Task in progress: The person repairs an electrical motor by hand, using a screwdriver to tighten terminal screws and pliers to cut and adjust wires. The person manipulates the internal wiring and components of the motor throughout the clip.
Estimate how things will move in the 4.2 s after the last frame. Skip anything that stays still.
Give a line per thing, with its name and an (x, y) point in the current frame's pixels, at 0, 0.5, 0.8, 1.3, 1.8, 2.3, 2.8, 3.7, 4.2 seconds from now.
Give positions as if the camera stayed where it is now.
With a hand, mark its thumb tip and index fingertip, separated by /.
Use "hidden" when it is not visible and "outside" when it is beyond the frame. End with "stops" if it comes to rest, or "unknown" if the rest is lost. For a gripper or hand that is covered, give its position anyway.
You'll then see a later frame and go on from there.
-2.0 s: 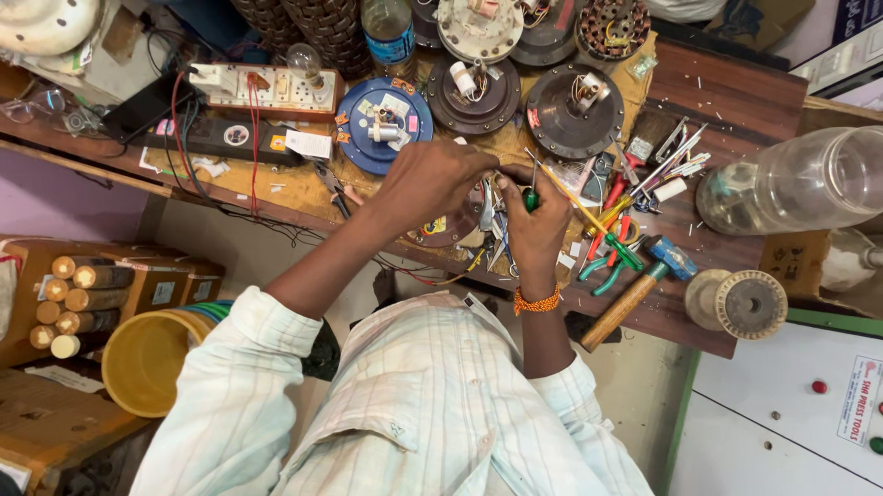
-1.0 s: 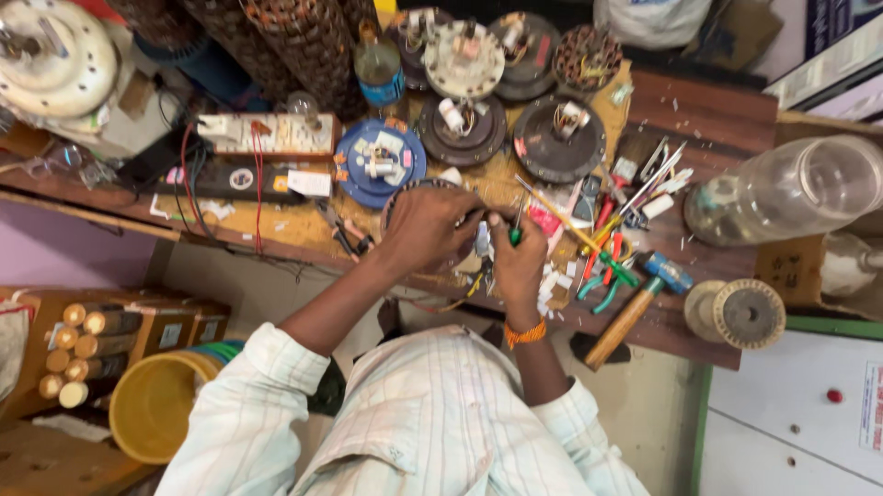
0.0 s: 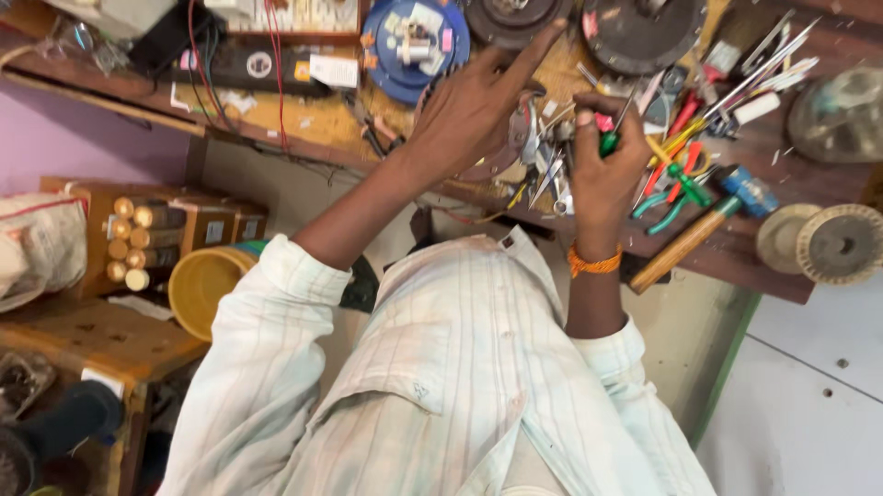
small green-handled screwdriver: (613, 134) (548, 131) (510, 143) (475, 161) (575, 213) stops
maroon fan motor with black cover and coloured wires: (483, 127) (473, 135) (481, 115) (476, 123) (479, 118) (478, 123) (468, 127) stops
left hand: (523, 103)/(544, 29) (512, 104)/(526, 30) (478, 103)/(466, 30) (449, 141)/(443, 91) (449, 142)/(436, 89) (440, 133)/(431, 82) (440, 162)/(438, 73) (454, 176)/(471, 178) (475, 154)/(489, 160)
right hand: (582, 113)/(583, 104) (523, 119)/(530, 99) (505, 126)/(514, 111) (483, 146)/(487, 119) (493, 128)/(502, 111) (579, 236)/(578, 240) (544, 180)/(545, 170) (487, 140)/(491, 133) (501, 146)/(511, 145)

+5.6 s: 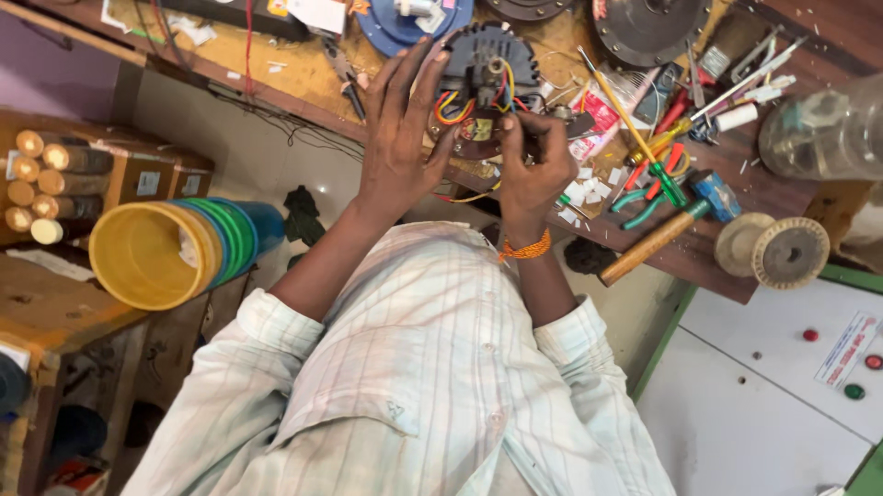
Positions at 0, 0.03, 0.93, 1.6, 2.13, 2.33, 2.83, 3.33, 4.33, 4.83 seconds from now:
left hand: (454, 128)/(436, 55) (456, 128)/(439, 54) (482, 123)/(469, 51) (430, 115)/(444, 47) (430, 116)/(446, 45) (436, 114)/(454, 43) (421, 114)/(432, 42) (427, 105)/(441, 38) (431, 134)/(463, 66) (446, 118)/(493, 115)
right hand: (510, 119)/(520, 121) (509, 119)/(519, 122) (494, 130)/(507, 134) (469, 138)/(492, 140) (468, 132)/(485, 130) (472, 125)/(486, 130) (467, 123)/(479, 128) (466, 128)/(479, 129) (461, 122)/(474, 122) (474, 126)/(486, 140)

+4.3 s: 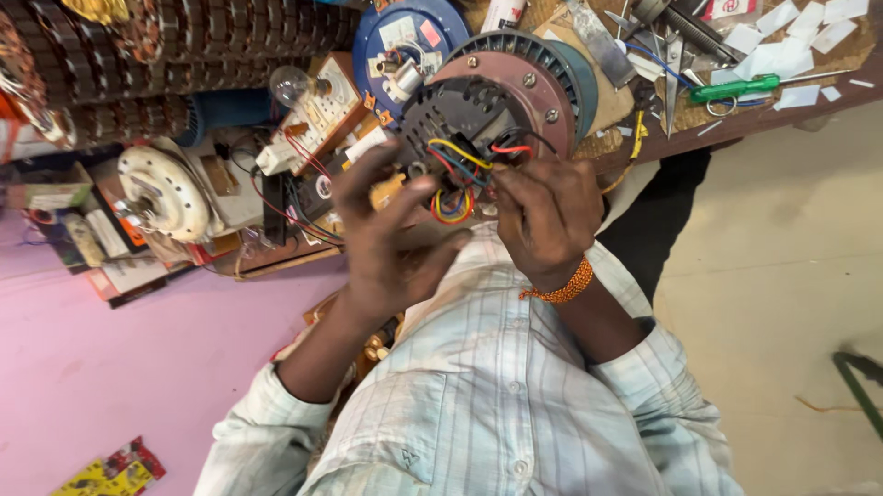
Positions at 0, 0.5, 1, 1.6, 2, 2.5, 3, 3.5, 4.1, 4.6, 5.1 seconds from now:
small green-handled screwdriver: (763, 85) (763, 85) (763, 102) outside (877, 25) (609, 131) (592, 154) (581, 154) (586, 159) (641, 140) (709, 91)
maroon fan motor with black cover and coloured wires: (494, 113) (489, 137) (509, 144) (538, 119) (551, 99) (549, 96) (545, 88) (553, 88) (557, 78) (561, 83) (583, 85)
left hand: (468, 226)/(414, 180) (463, 208)/(495, 178) (444, 198)/(525, 172) (521, 182)/(536, 123) (518, 170)/(537, 114) (518, 197)/(532, 121) (508, 188)/(536, 124) (521, 172)/(535, 121) (517, 198)/(554, 104) (530, 170)/(539, 115) (524, 134)/(549, 95)
right hand: (501, 171)/(506, 171) (509, 173)/(534, 176) (766, 91)/(785, 62) outside outside (631, 112)/(649, 77) (623, 143)/(628, 108) (614, 148)/(619, 114) (625, 161)/(616, 127) (708, 97)/(678, 102) (823, 30)/(773, 53)

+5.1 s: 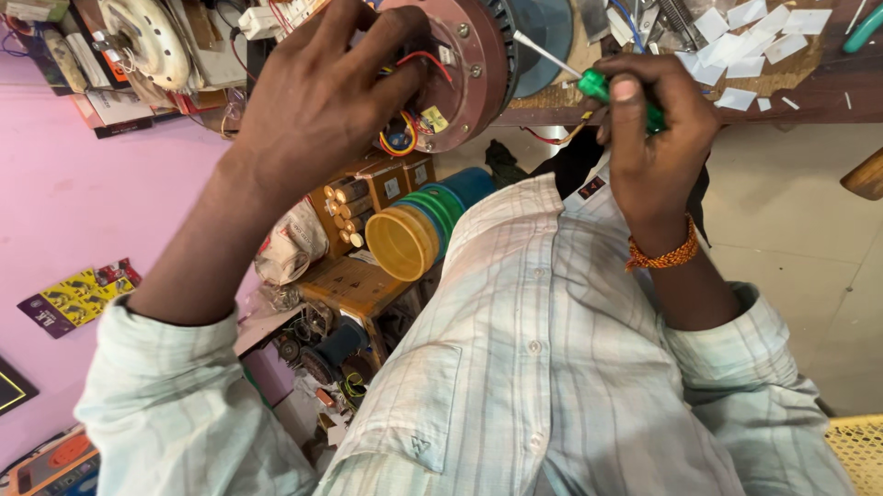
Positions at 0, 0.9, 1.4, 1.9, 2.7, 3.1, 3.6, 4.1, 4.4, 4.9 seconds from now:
small green-handled screwdriver: (593, 83) (538, 117) (558, 135) (577, 143) (539, 130) (537, 135) (538, 134) (543, 140) (544, 138) (550, 144)
maroon fan motor with black cover and coloured wires: (439, 66) (459, 64) (485, 64) (532, 73) (502, 63) (503, 65) (505, 67) (513, 75) stops
left hand: (388, 95)/(406, 69) (402, 100)/(428, 75) (435, 116)/(450, 76) (468, 118)/(493, 83) (443, 83)/(453, 66) (447, 102)/(459, 62) (441, 106)/(459, 73) (449, 116)/(460, 90) (456, 114)/(459, 92) (457, 117)/(455, 94)
right hand: (619, 71)/(603, 74) (549, 105)/(543, 103) (574, 126)/(566, 120) (567, 158)/(593, 139) (534, 141)/(551, 127) (531, 145)/(550, 132) (531, 147)/(551, 134) (539, 150)/(558, 137) (539, 149)/(561, 135) (549, 150)/(565, 142)

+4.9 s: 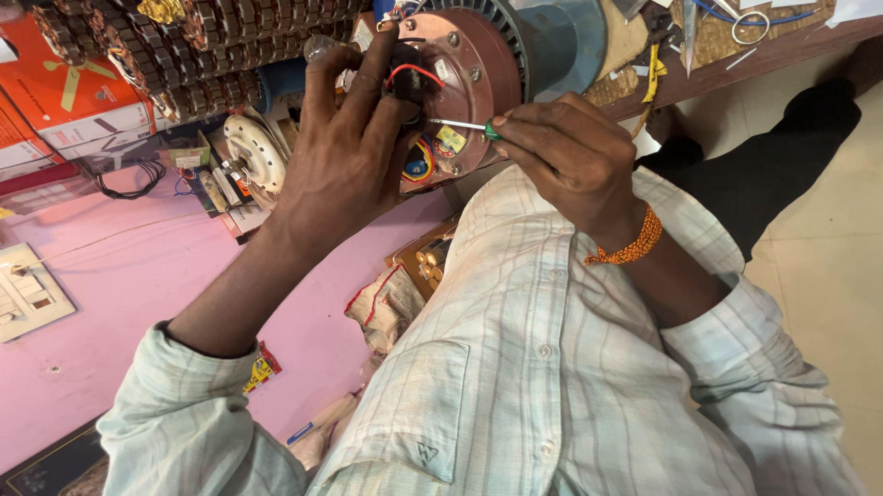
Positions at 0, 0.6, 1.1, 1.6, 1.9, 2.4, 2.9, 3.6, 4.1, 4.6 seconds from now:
small green-handled screwdriver: (493, 131) (491, 128) (494, 123) (516, 105) (523, 98) (545, 71) (545, 61) (532, 63) (562, 59) (545, 52)
maroon fan motor with black cover and coloured wires: (450, 85) (453, 77) (453, 67) (463, 69) (472, 65) (464, 70) (463, 67) (467, 67) (468, 67) (452, 71)
left hand: (411, 133)/(399, 113) (414, 130)/(407, 104) (416, 129)/(418, 87) (432, 120)/(428, 81) (439, 120)/(443, 68) (441, 119)/(448, 64) (439, 108)/(446, 69) (437, 119)/(451, 66) (444, 117)/(454, 62) (451, 105)/(448, 64)
right hand: (497, 137)/(501, 124) (495, 133)/(494, 116) (494, 133)/(493, 88) (517, 123)/(538, 68) (522, 117)/(561, 34) (533, 81)/outside (533, 59)/outside (511, 84)/outside (547, 46)/outside (522, 74)/outside

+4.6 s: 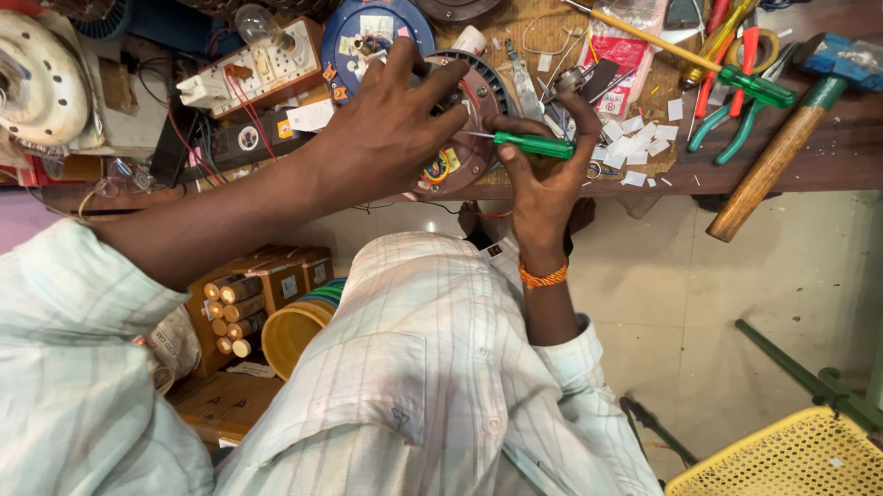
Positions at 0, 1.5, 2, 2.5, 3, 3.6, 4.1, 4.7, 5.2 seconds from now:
small green-handled screwdriver: (513, 141) (516, 151) (504, 177) (541, 184) (501, 149) (502, 132) (496, 128) (604, 157) (644, 162)
left hand: (429, 145)/(445, 115) (446, 106)/(428, 13) (462, 126)/(469, 23) (455, 135)/(471, 39) (446, 143)/(463, 47) (435, 148)/(439, 17) (445, 140)/(440, 4) (397, 147)/(434, 131) (400, 145)/(414, 128)
right hand: (496, 147)/(554, 104) (506, 144)/(595, 101) (540, 132)/(536, 124) (499, 162)/(514, 140) (476, 128)/(488, 126) (461, 137)/(462, 103) (464, 113)/(481, 87) (583, 121)/(574, 126) (630, 121)/(616, 134)

